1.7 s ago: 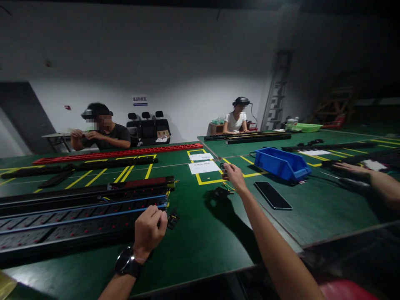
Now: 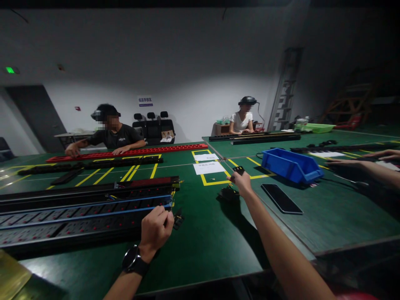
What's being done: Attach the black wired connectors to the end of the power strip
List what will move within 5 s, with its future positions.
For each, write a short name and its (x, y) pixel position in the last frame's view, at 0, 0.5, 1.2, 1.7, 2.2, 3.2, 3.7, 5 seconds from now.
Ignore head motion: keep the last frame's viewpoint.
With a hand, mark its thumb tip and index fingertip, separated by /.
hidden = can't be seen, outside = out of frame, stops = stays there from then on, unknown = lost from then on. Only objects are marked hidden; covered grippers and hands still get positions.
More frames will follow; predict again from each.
black connector with metal contacts: (238, 172) (217, 178) (212, 184) (210, 188) stops
black connector block: (226, 193) hidden hidden hidden (222, 193) (219, 180) (214, 185) (214, 189)
right hand: (231, 173)/(233, 172) (220, 177)/(220, 172) (216, 183)/(215, 181) (217, 183)/(219, 179) (223, 198)/(221, 189) (215, 183)/(218, 178) (211, 184)/(213, 185) (229, 191)/(226, 191)

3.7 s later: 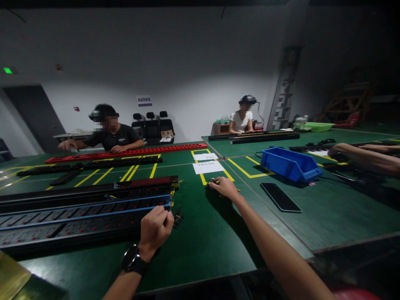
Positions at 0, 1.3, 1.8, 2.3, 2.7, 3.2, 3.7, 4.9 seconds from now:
short yellow-green wire: hidden hidden (214, 175) (173, 187) (176, 185) (176, 192) stops
left hand: (169, 211)/(167, 224) (169, 211)/(166, 224) (164, 206)/(163, 218) (173, 186)/(174, 186) (169, 187)/(169, 187) (169, 189)/(170, 189) (169, 189)/(169, 191) (173, 193)/(171, 194)
right hand: (210, 184)/(213, 184) (228, 190)/(226, 190) (212, 178)/(211, 179) (174, 186)/(175, 185) (182, 188)/(179, 186) (180, 195)/(175, 189) stops

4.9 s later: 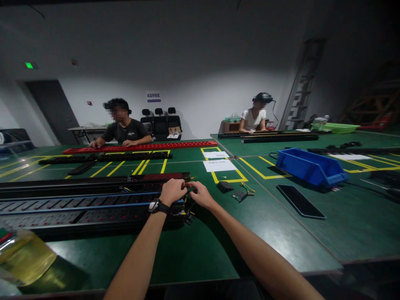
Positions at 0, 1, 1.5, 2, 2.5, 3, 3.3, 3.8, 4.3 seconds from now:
black connector block: (226, 187) (226, 187) (220, 185) (230, 177) (205, 184) (189, 186) (189, 189) stops
right hand: (192, 194)/(185, 186) (227, 174)/(225, 175) (218, 188)/(222, 180) (235, 174)/(233, 169) (210, 187)/(205, 181) (194, 191)/(189, 187) (194, 190)/(193, 188) (194, 189)/(187, 186) (196, 195)/(186, 185)

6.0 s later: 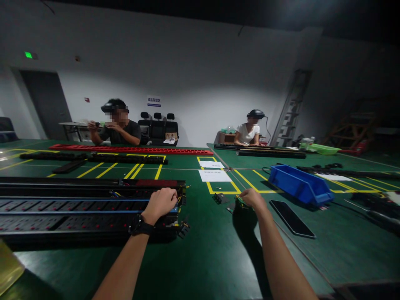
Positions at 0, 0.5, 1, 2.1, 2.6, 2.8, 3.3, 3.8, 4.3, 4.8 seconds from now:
short yellow-green wire: hidden (235, 198) (224, 182) (183, 195) (181, 201) (180, 202) (180, 203) (180, 205) hidden hidden
left hand: (175, 195)/(176, 198) (176, 194)/(177, 197) (177, 194)/(179, 196) (178, 191)/(174, 197) (179, 197)/(176, 199) (180, 199)/(177, 200) (180, 200)/(175, 203) (183, 195)/(177, 203) (182, 203)/(176, 208) (181, 201)/(176, 207)

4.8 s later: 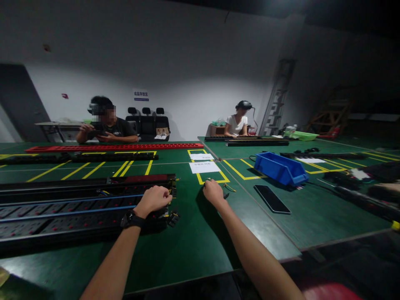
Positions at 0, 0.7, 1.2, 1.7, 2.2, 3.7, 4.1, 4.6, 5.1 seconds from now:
black connector with metal contacts: (203, 190) (197, 192) (200, 189) (177, 202) (175, 200) (174, 198) stops
right hand: (207, 186)/(205, 186) (203, 186)/(200, 187) (203, 192)/(199, 190) (179, 205)/(176, 205) (181, 203)/(169, 196) (183, 198)/(178, 196) stops

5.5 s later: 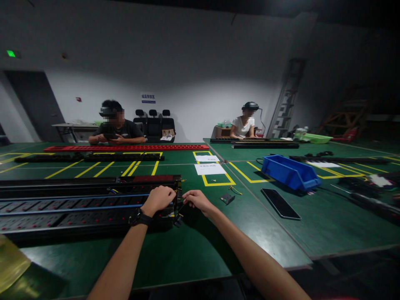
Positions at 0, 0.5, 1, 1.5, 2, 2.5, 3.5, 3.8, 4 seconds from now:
short yellow-green wire: (236, 191) (236, 191) (236, 191) (236, 191) (236, 191) (236, 191) (221, 180) (203, 185) (200, 188)
right hand: (187, 200)/(182, 199) (187, 201)/(182, 199) (188, 201)/(182, 199) (187, 201)/(182, 200) (186, 201)/(182, 200) (219, 184)/(216, 184) (221, 182)/(219, 182) (206, 187)/(204, 187) (201, 187)/(199, 189)

